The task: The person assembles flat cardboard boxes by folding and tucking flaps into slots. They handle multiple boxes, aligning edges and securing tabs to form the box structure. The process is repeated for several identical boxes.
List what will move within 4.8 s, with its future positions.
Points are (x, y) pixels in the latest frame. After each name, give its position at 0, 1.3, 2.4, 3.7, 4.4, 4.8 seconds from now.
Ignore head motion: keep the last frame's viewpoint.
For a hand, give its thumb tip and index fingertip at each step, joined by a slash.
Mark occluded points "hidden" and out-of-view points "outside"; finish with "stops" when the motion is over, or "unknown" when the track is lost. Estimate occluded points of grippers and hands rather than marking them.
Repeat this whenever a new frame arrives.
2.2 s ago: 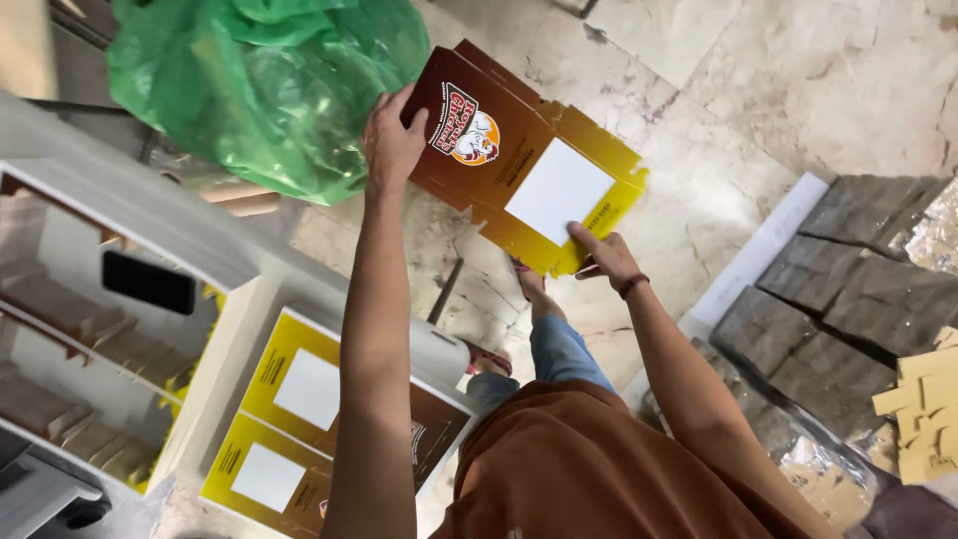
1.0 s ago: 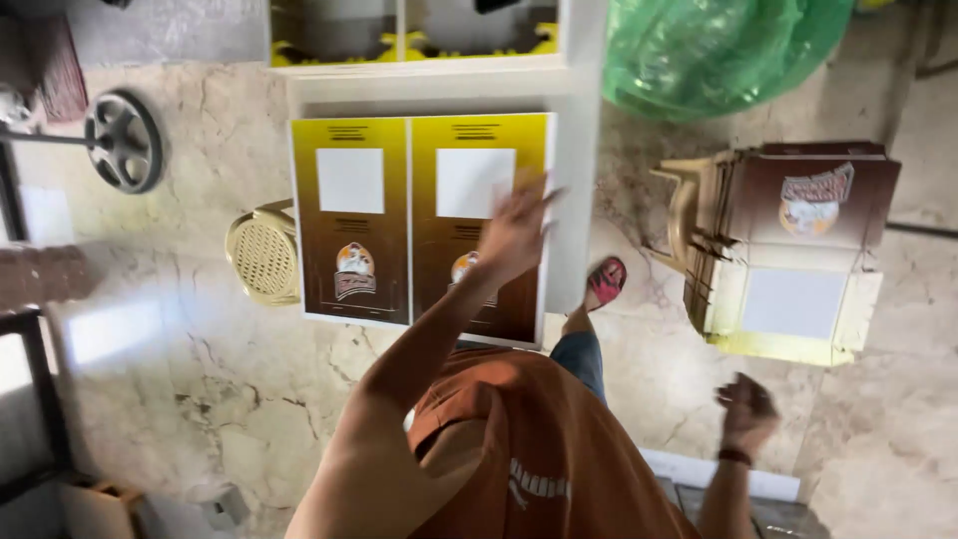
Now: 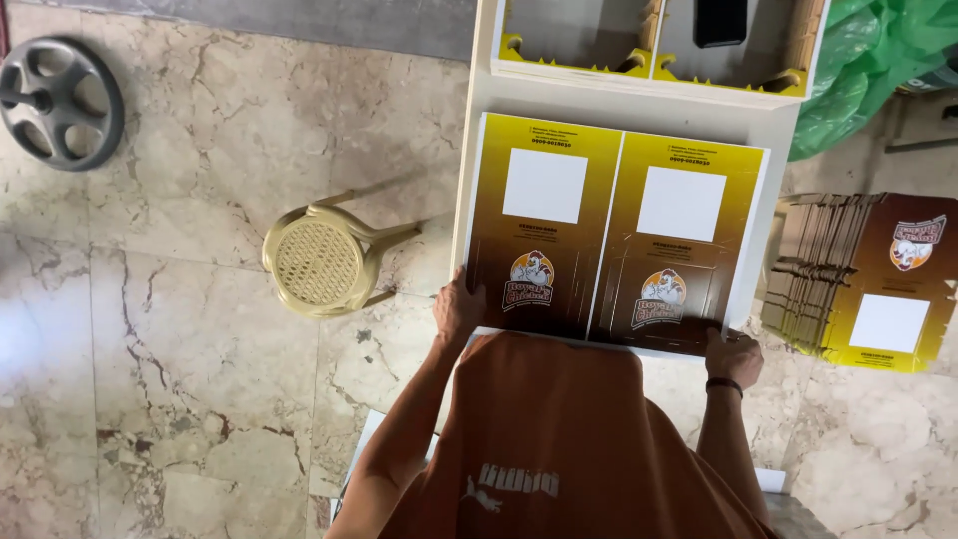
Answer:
printed two-panel cardboard sheet: (605, 237) (607, 236) (609, 234) (613, 235) (615, 276) (607, 269)
left hand: (484, 289)/(472, 276) (501, 130)/(502, 114) (512, 132)/(503, 110) (494, 241)/(476, 221) (483, 332)/(471, 326) (597, 327)/(596, 282)
right hand: (710, 334)/(728, 335) (706, 333)/(726, 330) (705, 334)/(727, 331) (709, 328)/(726, 325) (722, 362)/(724, 362) (687, 369)/(680, 377)

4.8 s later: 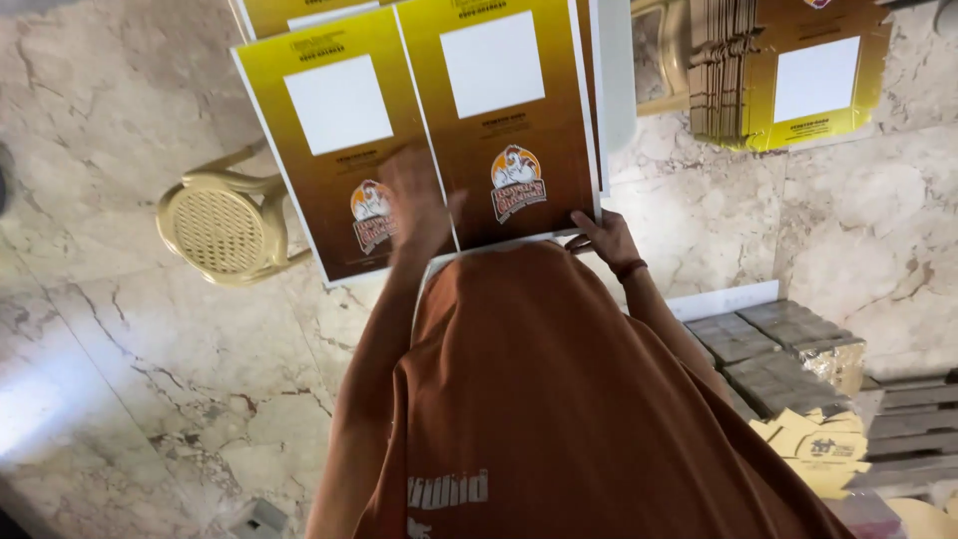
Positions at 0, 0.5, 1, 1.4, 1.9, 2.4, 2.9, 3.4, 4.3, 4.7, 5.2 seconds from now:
printed two-panel cardboard sheet: (428, 132) (424, 134) (430, 132) (426, 134) (419, 104) (416, 118) (414, 125) (425, 141) (418, 147) (430, 159) (435, 168)
left hand: (455, 201)/(425, 151) (566, 182)/(551, 106) (569, 184)/(556, 110) (549, 118)/(539, 32) (514, 109)/(537, 28) (539, 118)/(533, 39) (544, 117)/(535, 38) (528, 126)/(534, 69) (404, 239)/(410, 197) (442, 238)/(429, 172) (412, 250)/(401, 179)
right hand: (569, 212)/(572, 222) (569, 211)/(579, 237) (575, 209)/(573, 221) (577, 106)/(561, 142) (578, 90)/(566, 129) (549, 44)/(572, 87) outside/(541, 34) (647, 202)/(648, 192) (436, 255)/(447, 253) (437, 247)/(436, 273) (384, 275)/(388, 282)

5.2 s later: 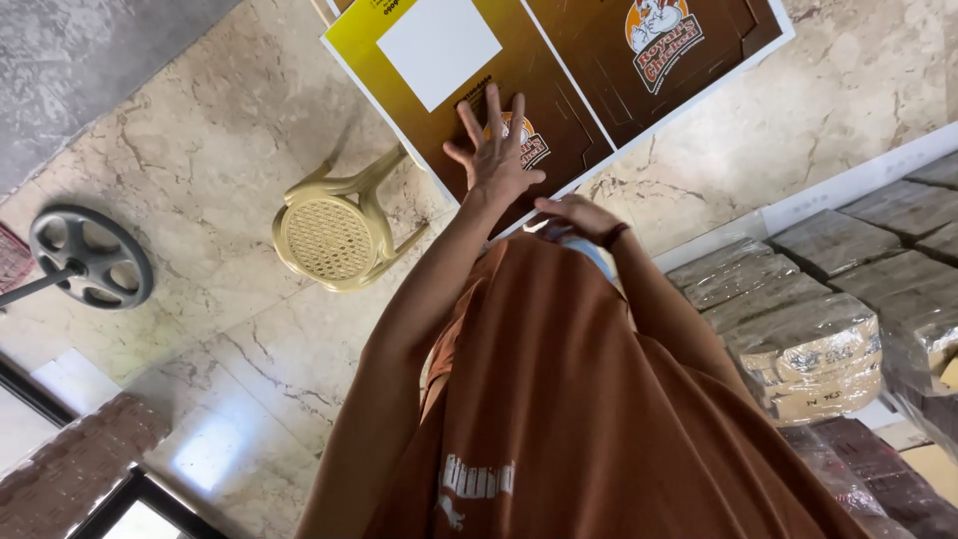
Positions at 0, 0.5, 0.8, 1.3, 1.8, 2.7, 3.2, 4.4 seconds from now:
printed two-panel cardboard sheet: (560, 60) (558, 65) (547, 47) (535, 12) (546, 11) outside (536, 3) (542, 9)
left hand: (545, 174)/(520, 92) (509, 166)/(513, 91) (513, 158)/(489, 113) (439, 165)/(468, 172) (423, 158)/(454, 168) (366, 129)/(398, 156) (455, 183)/(466, 176) (529, 45)/outside
right hand: (533, 201)/(534, 213) (507, 214)/(506, 235) (496, 221)/(494, 250) (495, 197)/(522, 192) (449, 135)/(487, 142) (401, 121)/(448, 131) (474, 82)/(506, 80) (557, 36)/(553, 82)

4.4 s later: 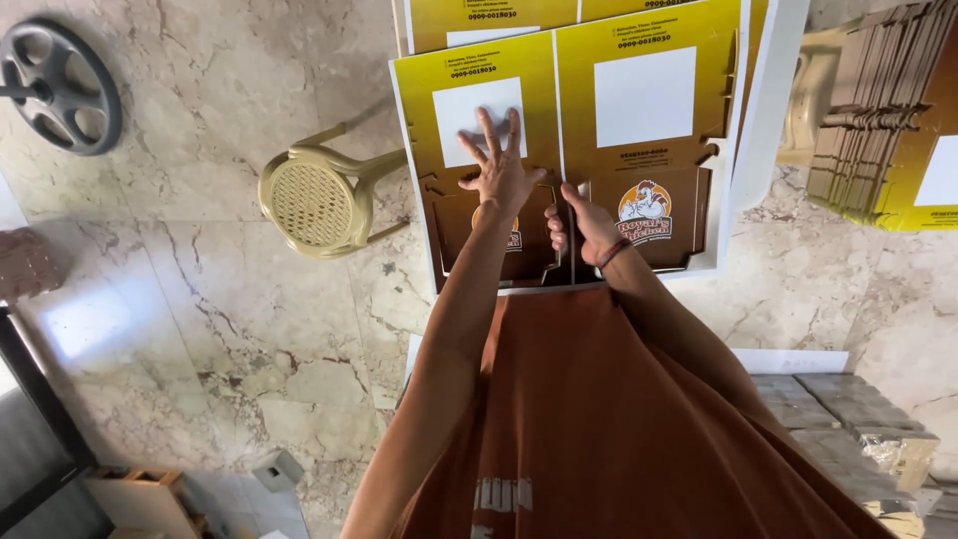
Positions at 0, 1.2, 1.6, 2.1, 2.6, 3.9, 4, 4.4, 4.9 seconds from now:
left hand: (542, 174)/(514, 108) (564, 181)/(570, 200) (563, 175)/(578, 205) (555, 170)/(569, 191) (552, 172)/(567, 190) (557, 174)/(570, 196) (558, 175)/(573, 198) (575, 165)/(589, 202) (529, 86)/(520, 45)
right hand: (564, 183)/(546, 212) (565, 180)/(603, 213) (573, 169)/(598, 207) (574, 154)/(581, 176) (567, 156)/(580, 159) (615, 152)/(620, 147) (564, 170)/(573, 186) (534, 141)/(563, 163) (613, 294)/(610, 316)

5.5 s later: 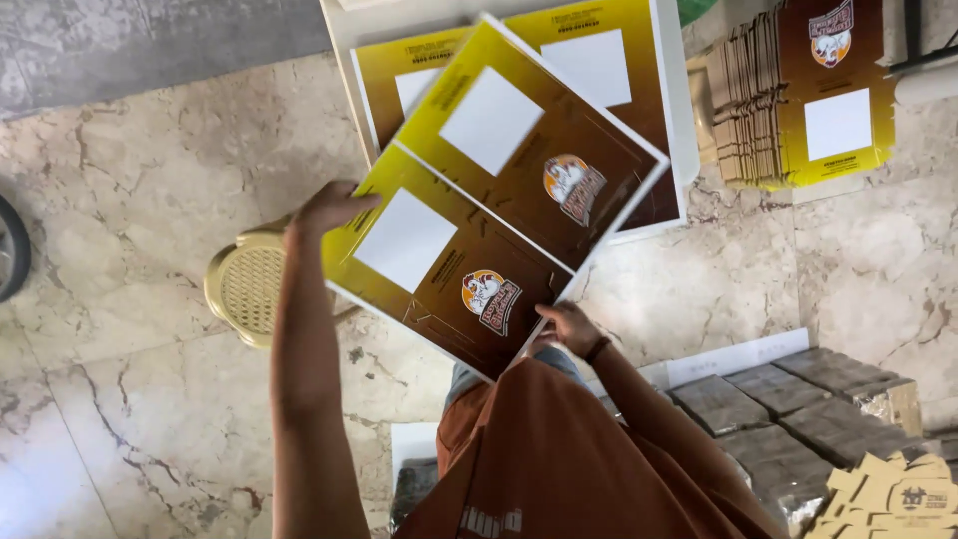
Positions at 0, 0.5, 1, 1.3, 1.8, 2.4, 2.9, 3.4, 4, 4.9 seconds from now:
printed two-panel cardboard sheet: (486, 207) (470, 218) (519, 218) (511, 169) (499, 167) (510, 158) (512, 167) (515, 166) (515, 159) (507, 169)
left hand: (378, 205)/(369, 198) (472, 331)/(475, 331) (428, 329)/(428, 341) (394, 283)/(368, 262) (454, 238)/(417, 199) (652, 228)/(632, 164) (636, 229)/(637, 160) (617, 238)/(640, 176) (597, 236)/(624, 204) (543, 232)/(591, 243)
right hand: (532, 305)/(533, 315) (672, 288)/(614, 294) (640, 266)/(656, 258) (643, 220)/(648, 221) (637, 239)/(644, 227) (653, 235)/(658, 256) (649, 239)/(669, 258) (648, 239)/(656, 262) (655, 236)/(642, 260) (571, 256)/(562, 274)

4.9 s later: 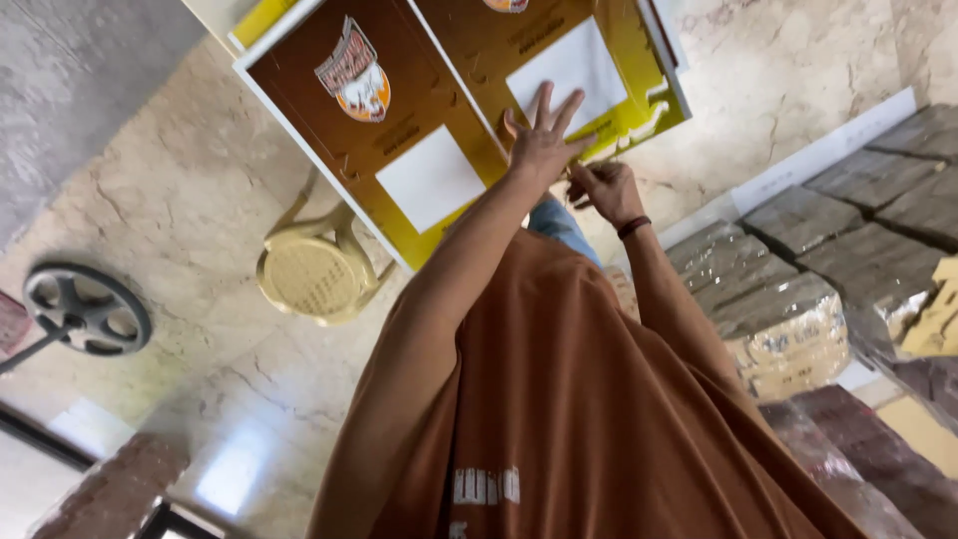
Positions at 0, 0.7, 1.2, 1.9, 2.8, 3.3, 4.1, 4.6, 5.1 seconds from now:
printed two-panel cardboard sheet: (467, 93) (457, 90) (467, 94) (461, 93) (465, 70) (462, 76) (458, 70) (443, 80) (443, 80)
brown and yellow die-cut box blank: hidden hidden hidden hidden (544, 32) (533, 21) outside outside outside
left hand: (533, 147)/(593, 136) (534, 141)/(595, 130) (523, 124)/(587, 121) (528, 145)/(592, 99) (642, 163)/(651, 120) (663, 153)/(660, 134) (638, 124)/(626, 83) (564, 222)/(542, 208) (618, 240)/(588, 236)
right hand: (571, 168)/(568, 188) (533, 188)/(530, 201) (532, 185)/(525, 201) (531, 174)/(525, 201) (691, 86)/(682, 94) (652, 85)/(642, 97) outside outside outside

